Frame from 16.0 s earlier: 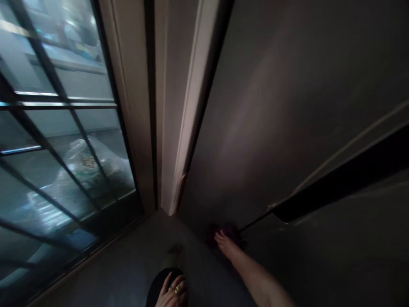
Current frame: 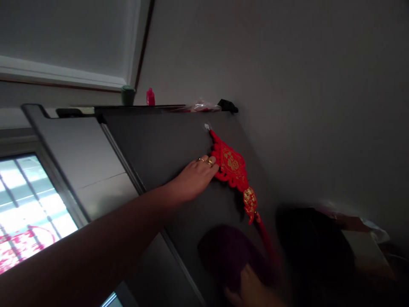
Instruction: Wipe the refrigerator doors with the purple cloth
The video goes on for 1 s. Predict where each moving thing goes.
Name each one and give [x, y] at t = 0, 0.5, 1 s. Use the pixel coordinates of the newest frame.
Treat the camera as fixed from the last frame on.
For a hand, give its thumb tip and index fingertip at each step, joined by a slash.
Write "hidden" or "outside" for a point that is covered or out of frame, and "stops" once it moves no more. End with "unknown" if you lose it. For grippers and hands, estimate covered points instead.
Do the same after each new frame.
purple cloth: [231, 254] [202, 183] [212, 163]
left hand: [210, 172]/[214, 172] [217, 154]/[217, 158] [216, 163]/[218, 164]
right hand: [223, 294]/[218, 260] [185, 191]/[184, 184] [211, 163]/[210, 163]

